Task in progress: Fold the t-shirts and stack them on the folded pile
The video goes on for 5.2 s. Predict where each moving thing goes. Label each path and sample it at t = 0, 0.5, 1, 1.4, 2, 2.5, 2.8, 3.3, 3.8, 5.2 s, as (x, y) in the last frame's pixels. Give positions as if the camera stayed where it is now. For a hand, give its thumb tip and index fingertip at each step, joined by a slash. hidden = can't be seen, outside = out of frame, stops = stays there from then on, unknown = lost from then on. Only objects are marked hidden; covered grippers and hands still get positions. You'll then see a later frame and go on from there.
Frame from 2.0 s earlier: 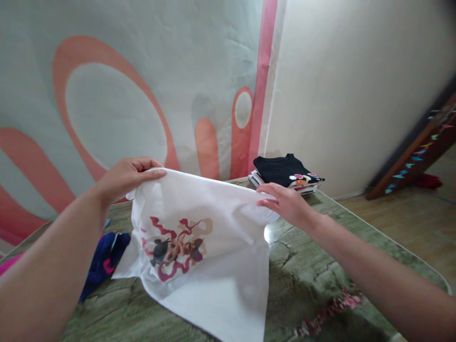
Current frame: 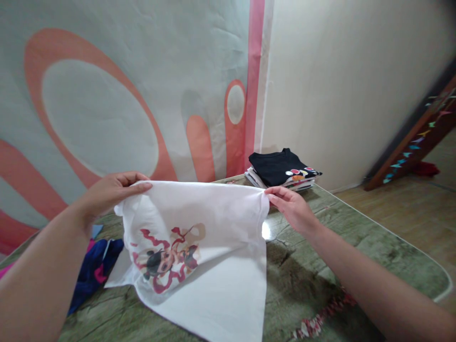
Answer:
white t-shirt with cartoon girl print: (196, 258) (197, 256) (194, 256) (200, 250) (108, 233) (211, 253) (213, 258) (201, 257) stops
left hand: (151, 188)/(151, 189) (151, 189)/(152, 189) (146, 194)/(145, 192) (141, 186)/(144, 185) (144, 100)/(140, 106) (230, 193)/(232, 193) (246, 197)/(249, 196) (264, 259)/(272, 246) (270, 285)/(284, 272) (285, 324)/(303, 310)
right hand: (270, 198)/(267, 195) (267, 203)/(268, 197) (270, 196)/(273, 196) (281, 176)/(283, 174) (117, 293)/(113, 259) (291, 279)/(284, 283) (293, 285)/(286, 287) (290, 256)/(280, 260) (243, 218)/(235, 213) (246, 207)/(247, 206)

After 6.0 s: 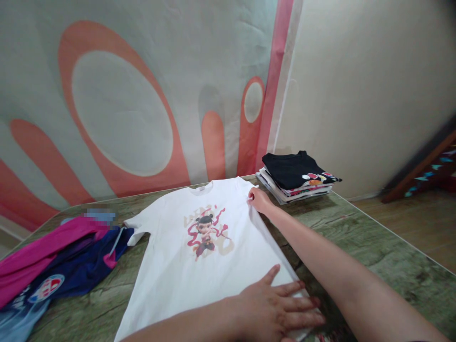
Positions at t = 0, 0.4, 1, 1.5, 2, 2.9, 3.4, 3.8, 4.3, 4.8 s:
left hand: outside/(326, 322) outside/(329, 314) (180, 215)/(180, 206) (211, 251)/(215, 232) (152, 208)/(149, 202) (154, 232)/(143, 245) (158, 222)/(157, 222) unknown
right hand: (252, 201)/(251, 198) (238, 211)/(235, 202) (236, 216)/(234, 208) stops

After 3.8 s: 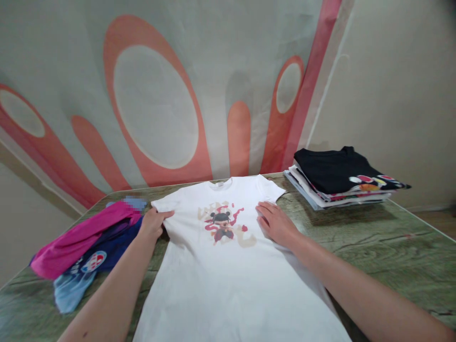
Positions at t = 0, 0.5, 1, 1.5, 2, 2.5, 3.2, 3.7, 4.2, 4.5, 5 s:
right hand: (261, 218)/(257, 209) (262, 218)/(258, 208) (262, 217)/(258, 209) (263, 220)/(260, 209) (263, 219)/(260, 211) (245, 187)/(246, 183) (254, 183)/(254, 179) (242, 226)/(236, 215) outside (239, 229)/(235, 220) (246, 229)/(240, 220)

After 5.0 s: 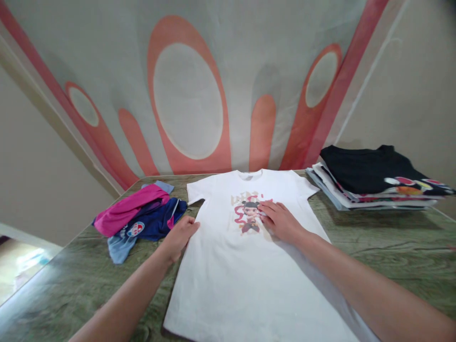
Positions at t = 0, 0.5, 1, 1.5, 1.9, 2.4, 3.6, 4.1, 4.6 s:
white t-shirt with cartoon girl print: (249, 242) (252, 243) (251, 245) (250, 245) (252, 248) (255, 255) (257, 259) (259, 259) (258, 264)
left hand: (204, 226)/(201, 228) (201, 244)/(205, 236) (197, 256)/(200, 254) unknown
right hand: (264, 217)/(258, 209) (264, 217)/(258, 210) (264, 217)/(258, 210) (265, 218)/(258, 210) (268, 219)/(260, 212) (335, 318)/(317, 311) outside outside outside/(394, 310)

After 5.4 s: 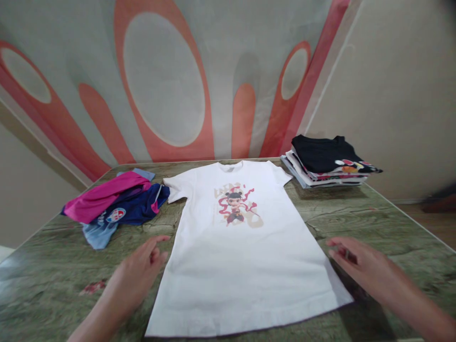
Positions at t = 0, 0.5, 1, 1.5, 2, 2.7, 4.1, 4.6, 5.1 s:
white t-shirt with cartoon girl print: (237, 236) (233, 221) (231, 214) (232, 220) (232, 229) (230, 224) stops
left hand: (169, 252)/(171, 239) (213, 192)/(210, 182) (217, 190)/(221, 182) (225, 194)/(225, 184) (202, 222)/(197, 206) (226, 191)/(227, 182) (210, 171)/(205, 166) (206, 175)/(207, 169) (217, 188)/(216, 178)

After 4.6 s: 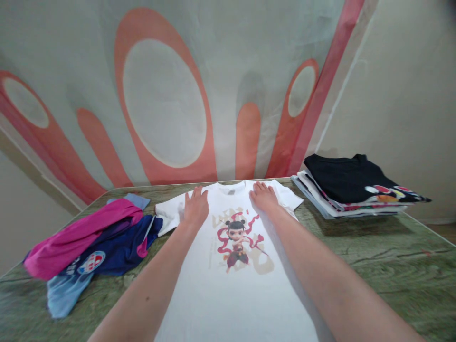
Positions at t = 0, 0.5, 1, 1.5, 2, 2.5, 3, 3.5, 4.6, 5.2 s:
white t-shirt with cartoon girl print: (237, 266) (235, 267) (238, 273) (239, 277) (238, 273) (241, 284) (242, 285) (244, 269) (241, 273) (240, 275)
left hand: (208, 201)/(209, 193) (220, 219)/(220, 205) (211, 221)/(212, 208) (226, 252)/(229, 230) (244, 272)/(242, 242) (198, 293)/(200, 258) (187, 305)/(189, 270) (213, 228)/(214, 212) (214, 223)/(216, 208) (213, 220)/(216, 207)
right hand: (252, 191)/(255, 184) (233, 219)/(234, 206) (271, 226)/(267, 212) (273, 227)/(267, 214) (246, 263)/(240, 239) (294, 275)/(286, 245) (305, 275)/(294, 244) (272, 236)/(275, 218) outside/(163, 307) outside

